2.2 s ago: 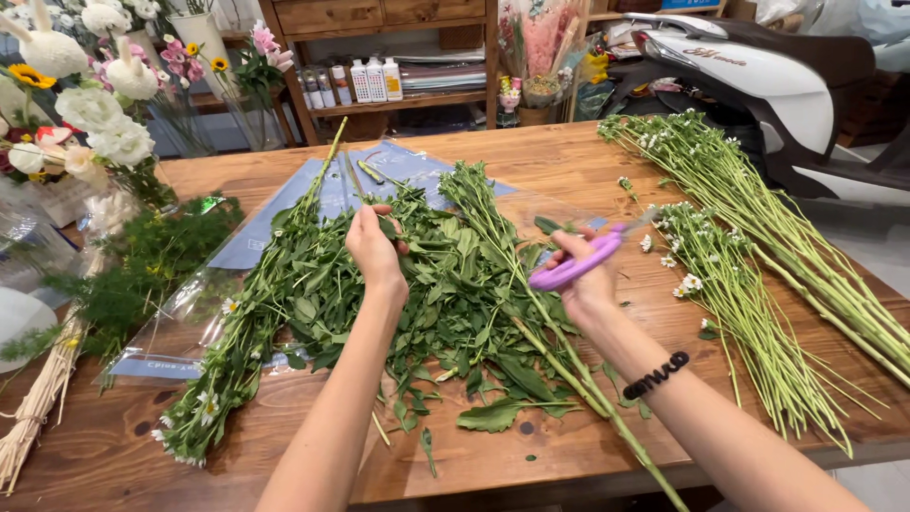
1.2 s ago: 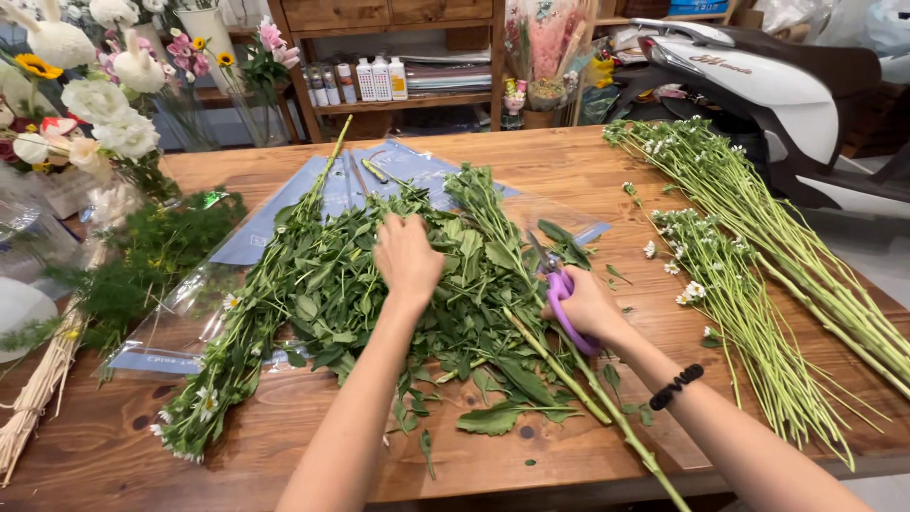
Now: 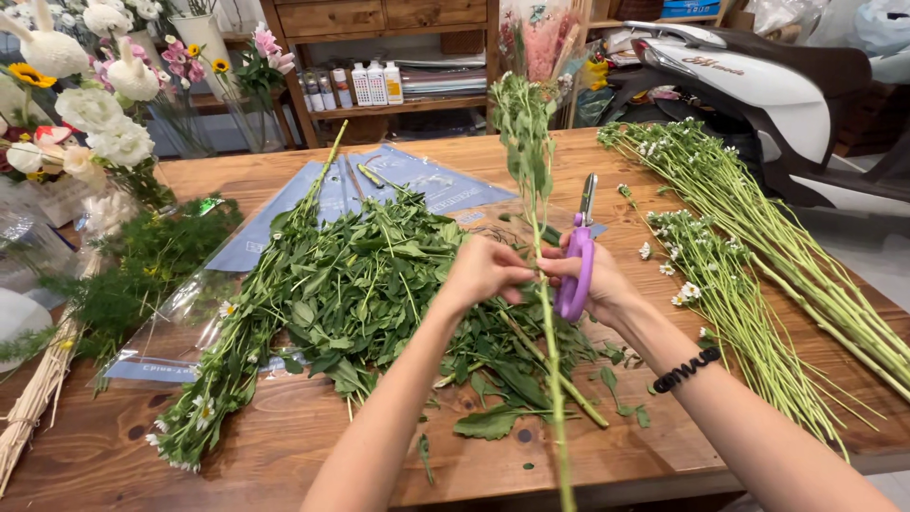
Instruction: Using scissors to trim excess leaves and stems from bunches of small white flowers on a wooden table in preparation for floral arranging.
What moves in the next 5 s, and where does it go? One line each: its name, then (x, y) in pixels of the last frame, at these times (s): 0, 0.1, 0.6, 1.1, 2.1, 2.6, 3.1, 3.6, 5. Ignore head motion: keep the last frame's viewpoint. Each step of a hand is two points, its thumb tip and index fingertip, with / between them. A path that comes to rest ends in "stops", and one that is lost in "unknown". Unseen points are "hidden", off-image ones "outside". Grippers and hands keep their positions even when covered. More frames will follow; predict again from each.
purple-handled scissors: (580, 249) (588, 249) (571, 256) (582, 260) (579, 288) (572, 299) (591, 292) (624, 326) (600, 295)
long branching stem of small white flowers: (545, 292) (557, 284) (543, 296) (565, 309) (560, 319) (555, 324) (581, 339) (595, 342) (570, 336)
left hand: (532, 277)/(530, 269) (500, 273)/(495, 265) (549, 272)/(536, 261) (509, 258)/(510, 271) (528, 251)/(506, 268) (515, 256)/(505, 272) (548, 275)/(536, 274) (501, 308)/(487, 278) (549, 324)/(547, 317)
right hand: (539, 266)/(561, 243) (550, 264)/(570, 244) (536, 274)/(553, 254) (544, 275)/(560, 257) (549, 322)/(566, 291) (547, 340)/(558, 300) (553, 323)/(568, 292) (581, 370)/(591, 331) (559, 316)/(573, 285)

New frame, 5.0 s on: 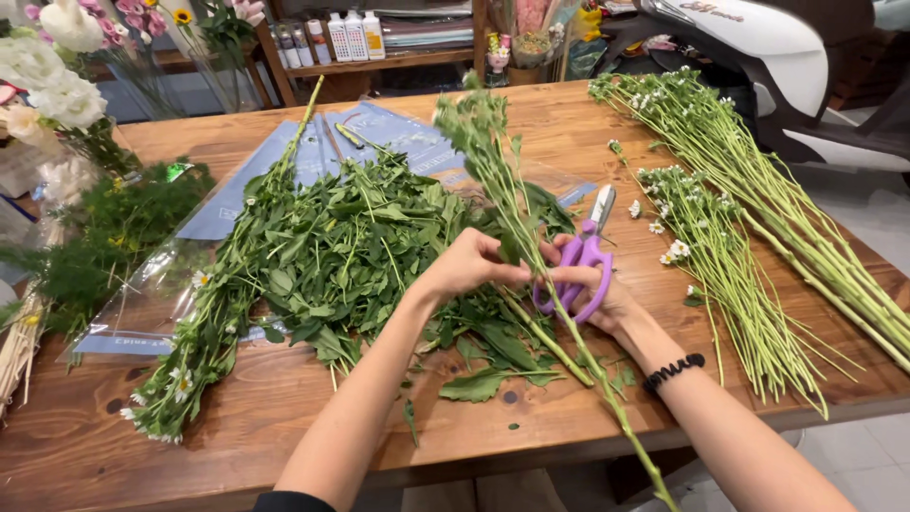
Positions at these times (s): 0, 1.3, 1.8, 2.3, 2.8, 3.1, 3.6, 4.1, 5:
left hand: (532, 281)/(530, 274) (511, 256)/(514, 256) (559, 239)/(522, 228) (544, 248)/(529, 254) (512, 219)/(484, 223) (546, 263)/(527, 260) (482, 223)/(474, 201) (493, 220)/(482, 206) (498, 232)/(498, 237)
right hand: (543, 274)/(557, 242) (542, 271)/(551, 226) (538, 276)/(533, 234) (539, 282)/(543, 233) (542, 282)/(545, 235) (538, 282)/(543, 236) (551, 283)/(541, 240) (552, 292)/(537, 246) (550, 292)/(535, 245)

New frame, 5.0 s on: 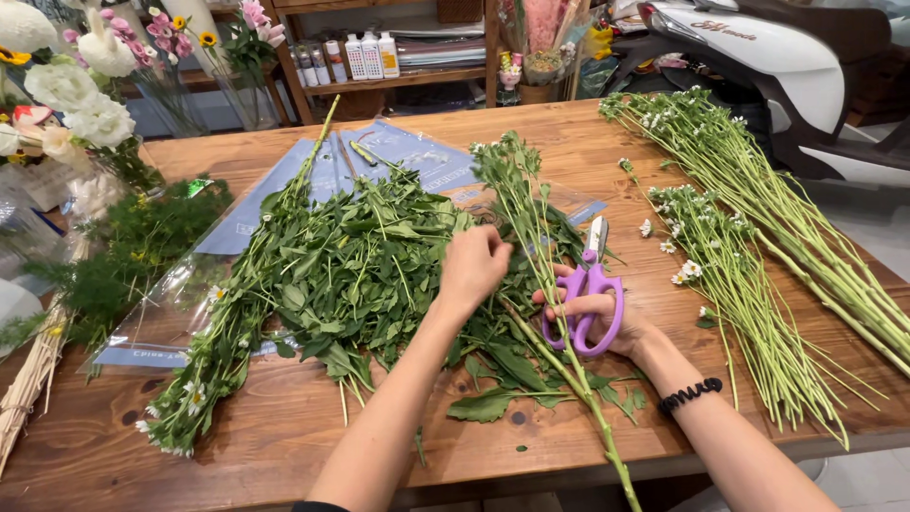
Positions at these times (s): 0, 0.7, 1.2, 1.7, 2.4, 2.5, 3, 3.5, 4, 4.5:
purple-handled scissors: (587, 282) (587, 284) (584, 281) (584, 273) (583, 294) (586, 301) (600, 290) (614, 286) stops
long branching stem of small white flowers: (559, 317) (553, 311) (548, 314) (548, 308) (555, 317) (559, 321) (570, 339) (573, 337) (560, 336) (554, 336)
left hand: (511, 252)/(511, 257) (531, 255)/(524, 258) (511, 249)/(502, 249) (521, 269)/(519, 249) (513, 289)/(505, 281) (516, 271)/(506, 276) (543, 292)/(542, 284) (515, 241)/(523, 243) (489, 233)/(503, 240) (504, 246)/(507, 246)
right hand: (564, 314)/(548, 266) (561, 317)/(549, 268) (550, 320)/(538, 266) (551, 305)/(548, 255) (563, 342)/(545, 281) (574, 349)/(553, 289) (598, 310)/(596, 270) (526, 266)/(520, 237) (547, 305)/(538, 305) (555, 282)/(543, 264)

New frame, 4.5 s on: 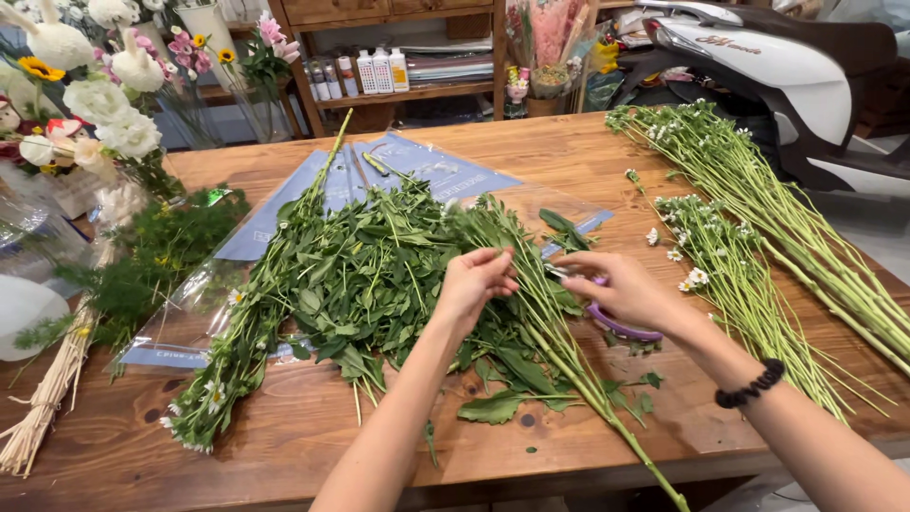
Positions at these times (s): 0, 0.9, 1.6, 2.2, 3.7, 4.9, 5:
left hand: (510, 252)/(513, 252) (493, 221)/(490, 228) (505, 245)/(499, 254) (530, 252)/(517, 229) (508, 248)/(501, 240) (479, 212)/(479, 204) (478, 205)/(483, 198)
right hand: (559, 287)/(548, 270) (539, 274)/(532, 282) (526, 263)/(518, 266) (529, 266)/(523, 266) (531, 261)/(524, 264) (513, 227)/(510, 234) (511, 233)/(510, 239)

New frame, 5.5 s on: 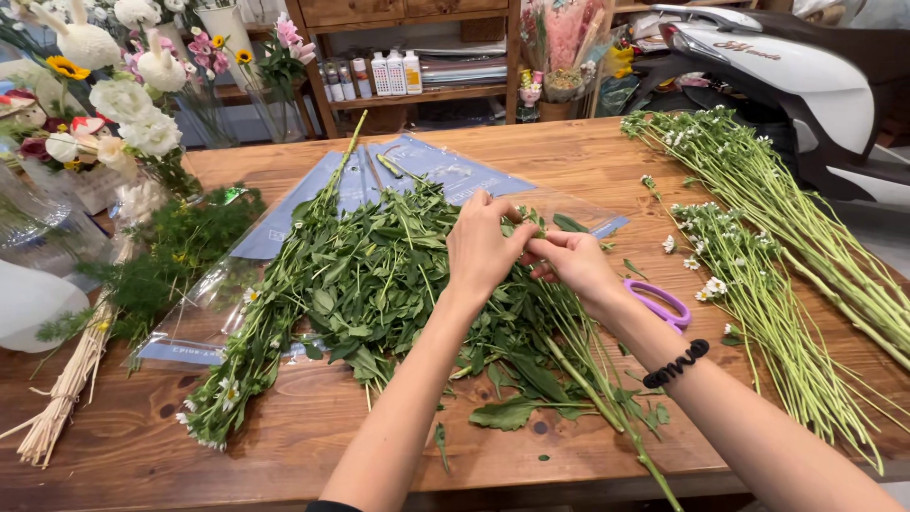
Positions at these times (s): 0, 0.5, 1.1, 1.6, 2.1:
long branching stem of small white flowers: (580, 347) (574, 348) (592, 350) (598, 355) (607, 357)
left hand: (535, 229)/(519, 225) (513, 208)/(508, 215) (495, 236)/(494, 240) (576, 281)/(567, 277) (599, 296)/(598, 291)
right hand: (525, 242)/(522, 246) (514, 237)/(512, 241) (562, 263)/(587, 216) (586, 268)/(573, 269) (580, 240)/(577, 237)

